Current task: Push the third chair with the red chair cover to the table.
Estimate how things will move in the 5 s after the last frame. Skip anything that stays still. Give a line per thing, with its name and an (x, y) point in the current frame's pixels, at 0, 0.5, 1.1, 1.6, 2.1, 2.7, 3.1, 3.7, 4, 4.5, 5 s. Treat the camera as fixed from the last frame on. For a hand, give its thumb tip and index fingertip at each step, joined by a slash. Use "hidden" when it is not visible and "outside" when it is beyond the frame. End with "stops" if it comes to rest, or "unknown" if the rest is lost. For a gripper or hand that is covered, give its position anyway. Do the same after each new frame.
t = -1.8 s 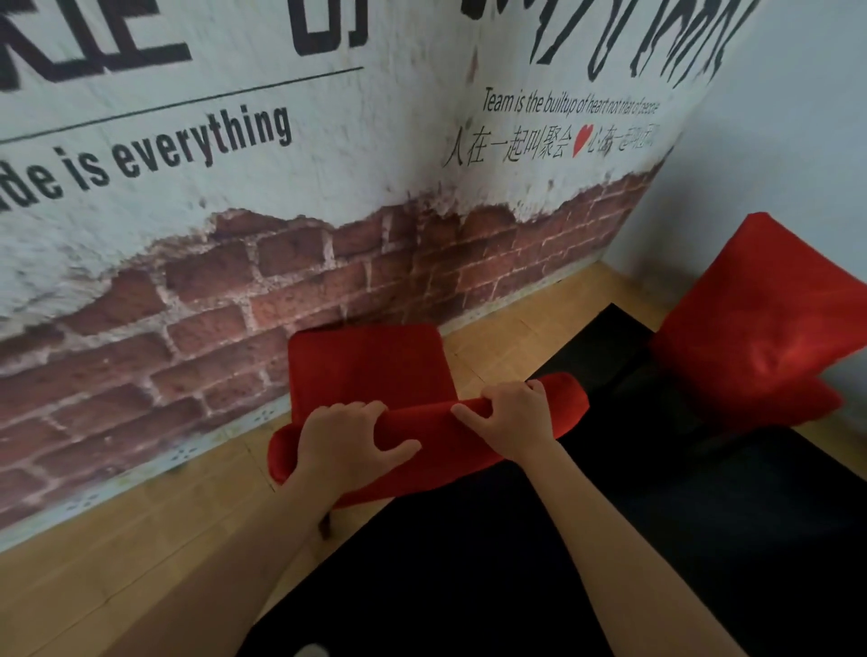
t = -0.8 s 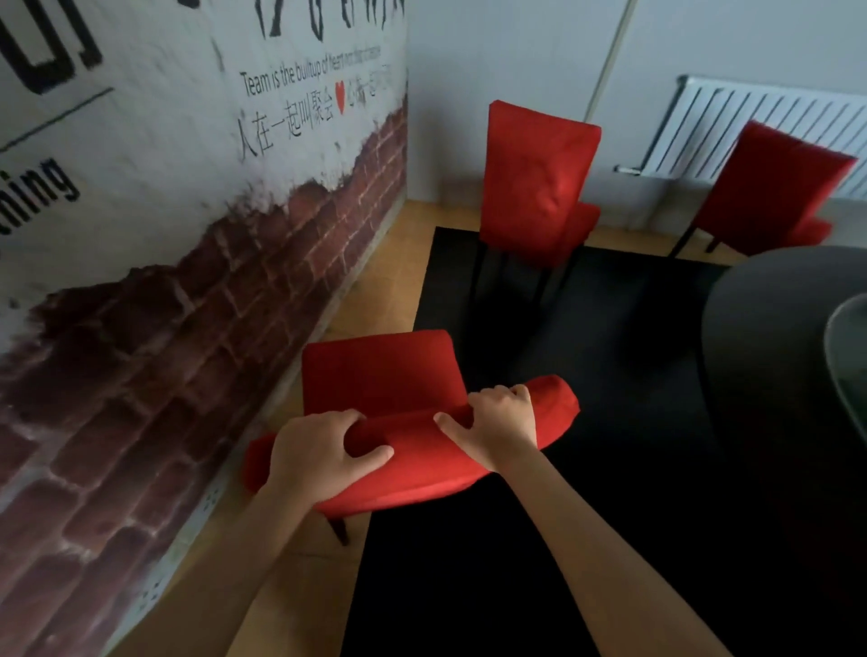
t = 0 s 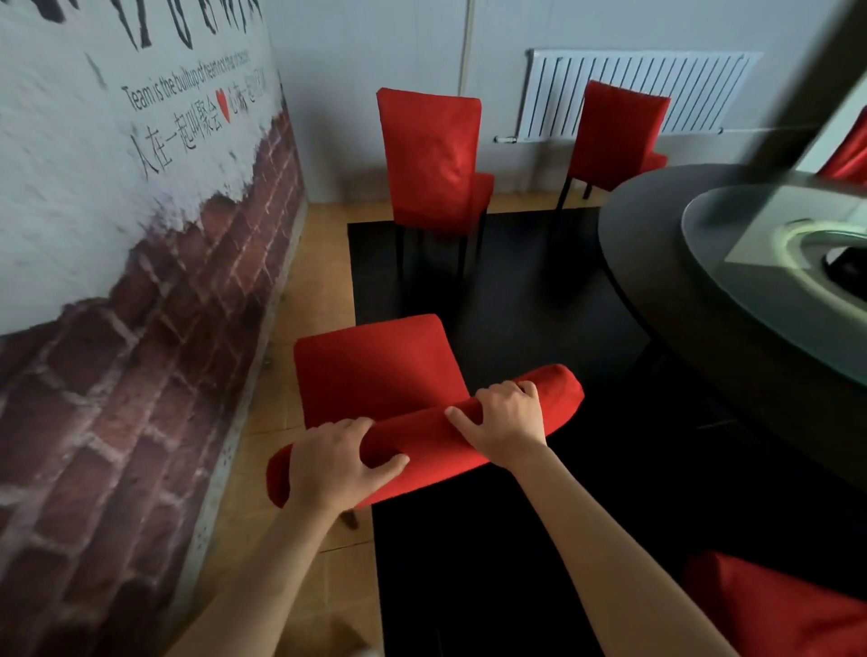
chair with red cover: (406, 413) (413, 447) (426, 463) (448, 438) (468, 429) (464, 476) (477, 491) (515, 469) (537, 461) (552, 457) (553, 456)
left hand: (406, 452)/(371, 432) (312, 455)/(298, 425) (292, 425)/(300, 394) (350, 379)/(344, 362) (376, 360)/(366, 348) (320, 362)/(336, 352) (342, 372)/(351, 354) (418, 350)/(415, 338) (460, 343)/(452, 332) (488, 326)/(476, 324) (489, 331)/(477, 322)
right hand: (447, 406)/(482, 412) (372, 458)/(419, 487) (348, 454)/(374, 499) (406, 407)/(432, 446) (429, 381)/(453, 421) (350, 416)/(360, 464) (362, 424)/(364, 470) (450, 399)/(455, 441) (493, 389)/(498, 430) (520, 380)/(527, 418) (520, 380)/(527, 419)

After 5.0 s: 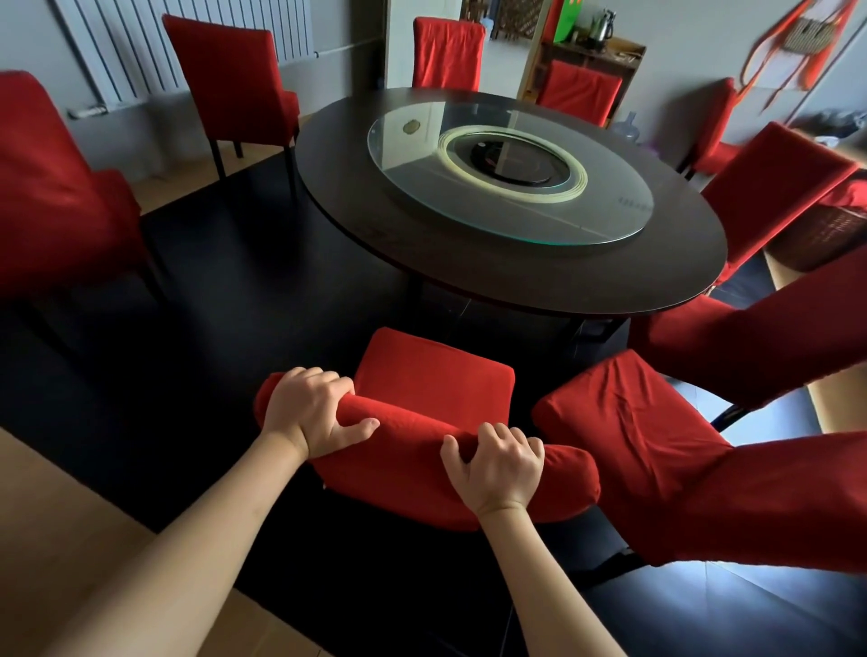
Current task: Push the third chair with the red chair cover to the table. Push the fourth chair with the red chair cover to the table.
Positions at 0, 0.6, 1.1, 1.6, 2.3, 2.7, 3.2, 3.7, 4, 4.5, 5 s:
chair with red cover: (425, 427) (428, 418) (428, 416) (138, 286) stops
chair with red cover: (57, 203) (57, 203) (57, 203) (57, 203) (57, 203) (57, 203) (57, 203) outside outside outside outside
left hand: (378, 408)/(341, 400) (385, 383)/(345, 383) (383, 384)/(339, 382) (299, 340)/(279, 321) (63, 206)/(47, 197) outside outside outside outside outside outside
right hand: (450, 433)/(478, 461) (451, 416)/(476, 443) (444, 413)/(472, 440) (374, 338)/(416, 318) (169, 209)/(210, 191) (67, 128)/(100, 115) outside outside outside outside outside

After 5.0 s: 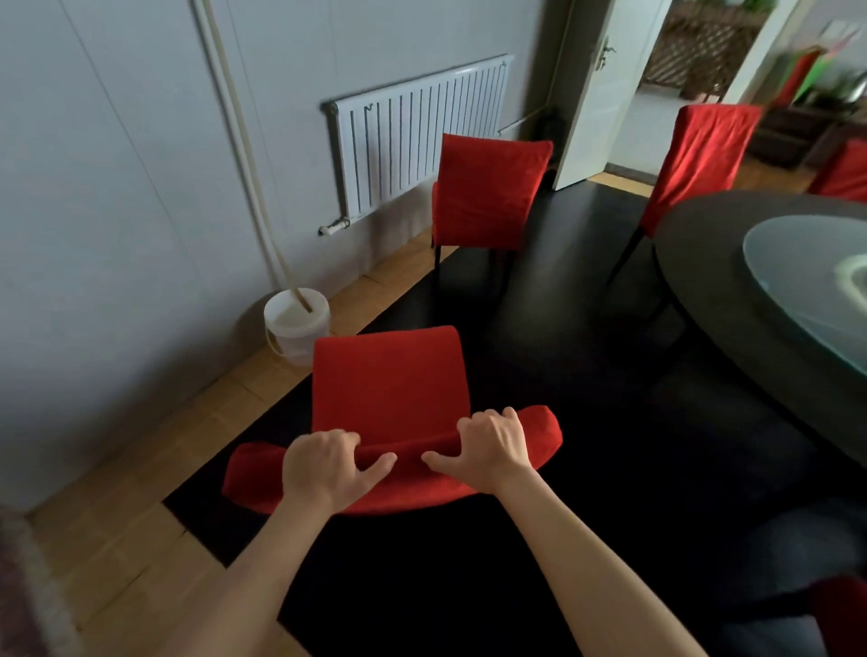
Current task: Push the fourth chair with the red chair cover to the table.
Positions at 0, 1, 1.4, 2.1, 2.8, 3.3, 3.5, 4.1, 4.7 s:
chair with red cover: (393, 431) (408, 471) (417, 462) (399, 479) (375, 489) (397, 465) (401, 462) (385, 464) (393, 458)
left hand: (393, 448)/(352, 449) (342, 512)/(299, 507) (332, 436)/(314, 421) (297, 429)/(279, 409) (262, 421)/(269, 396) (309, 377)/(308, 358) (312, 376)/(317, 358) (277, 386)/(281, 363) (308, 364)/(308, 345)
right hand: (422, 452)/(466, 444) (365, 536)/(430, 555) (346, 465)/(408, 502) (295, 459)/(345, 519) (261, 454)/(275, 526) (300, 412)/(304, 470) (304, 408)/(311, 466) (256, 419)/(271, 477) (279, 396)/(285, 447)

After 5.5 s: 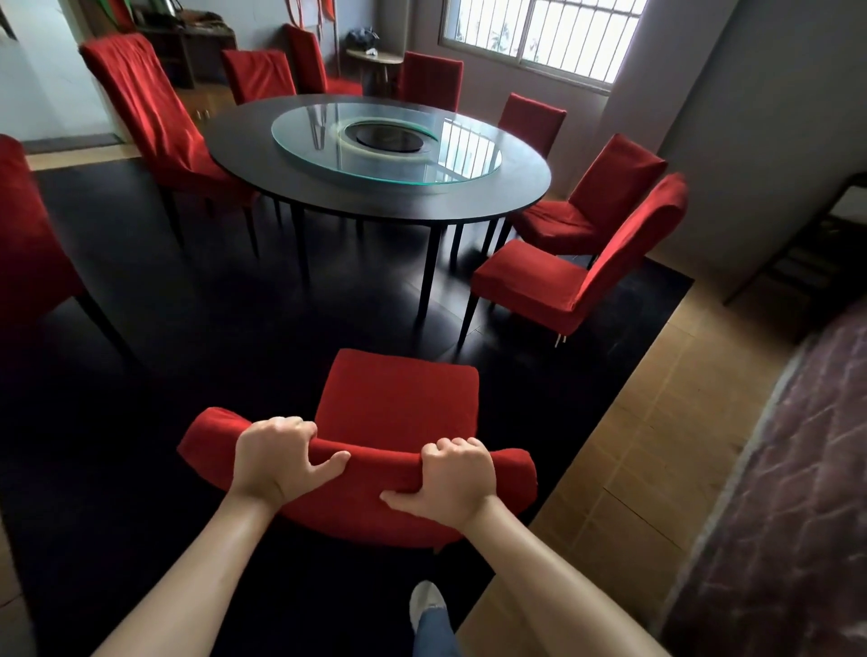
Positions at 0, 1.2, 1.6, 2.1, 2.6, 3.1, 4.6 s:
chair with red cover: (379, 451) (400, 326) (403, 286) (403, 253) (410, 246) (416, 247) hidden
left hand: (351, 433)/(299, 458) (397, 318)/(361, 331) (400, 276)/(368, 288) (399, 242)/(370, 254) (406, 238)/(379, 249) (403, 234)/(379, 246) outside
right hand: (378, 497)/(433, 481) (424, 355)/(461, 339) (423, 310)/(456, 298) (419, 275)/(450, 264) (427, 267)/(456, 256) (424, 252)/(449, 251) (23, 161)/(37, 143)

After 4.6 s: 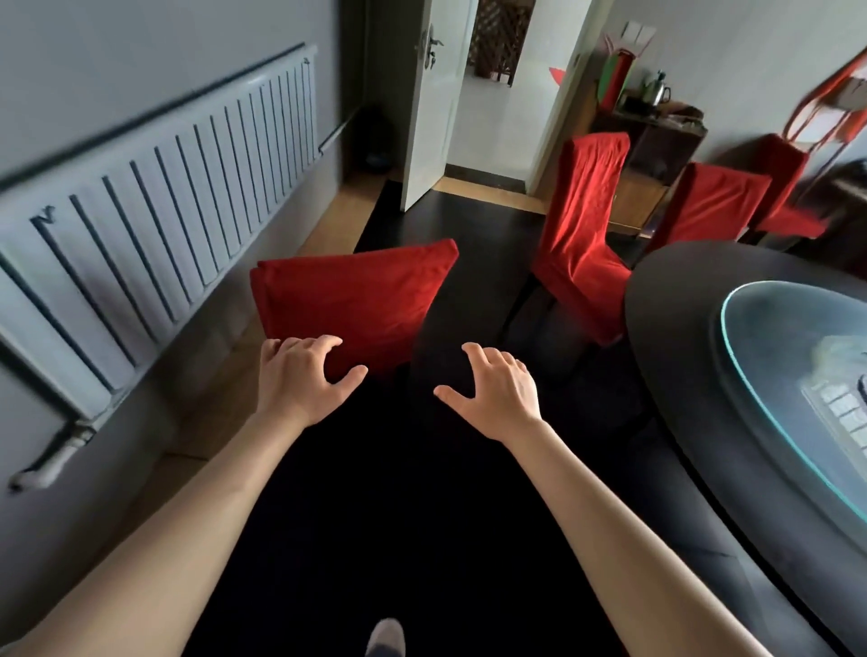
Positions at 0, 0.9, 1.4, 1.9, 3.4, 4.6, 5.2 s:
chair with red cover: (355, 305) (355, 305) (341, 325) (343, 326) (381, 375) (380, 410) (417, 451)
left hand: (363, 366)/(337, 342) (356, 261)/(330, 240) (369, 274)/(340, 262) (370, 278)/(343, 267) (303, 324)/(322, 302) (247, 341)/(285, 325) (307, 348)/(360, 342)
right hand: (434, 385)/(466, 345) (378, 268)/(388, 237) (394, 284)/(391, 258) (393, 291)/(397, 270) (319, 342)/(369, 348) (254, 371)/(293, 399) (298, 383)/(322, 422)

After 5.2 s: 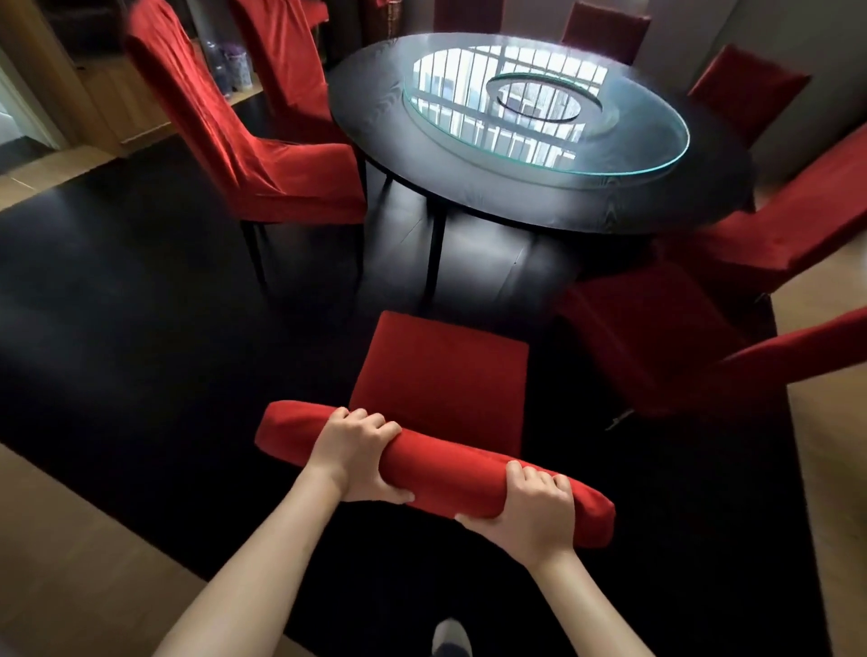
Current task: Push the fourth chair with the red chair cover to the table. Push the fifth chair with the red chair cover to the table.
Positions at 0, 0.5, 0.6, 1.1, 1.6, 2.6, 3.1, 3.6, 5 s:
chair with red cover: (438, 427) (440, 418) (443, 412) (459, 372) (457, 354) (456, 346) (476, 340) stops
left hand: (414, 495)/(398, 428) (425, 483)/(398, 432) (437, 468)/(412, 415) (476, 387)/(448, 351) (481, 349)/(453, 320) (478, 342)/(452, 313) (442, 311)/(418, 272) (224, 224)/(200, 195) (150, 65)/(148, 40)
right hand: (455, 518)/(509, 497) (467, 494)/(519, 476) (476, 481)/(525, 463) (509, 401)/(549, 387) (511, 358)/(548, 347) (511, 350)/(547, 340) (487, 319)/(519, 306) (305, 207)/(341, 199) (197, 80)/(239, 89)

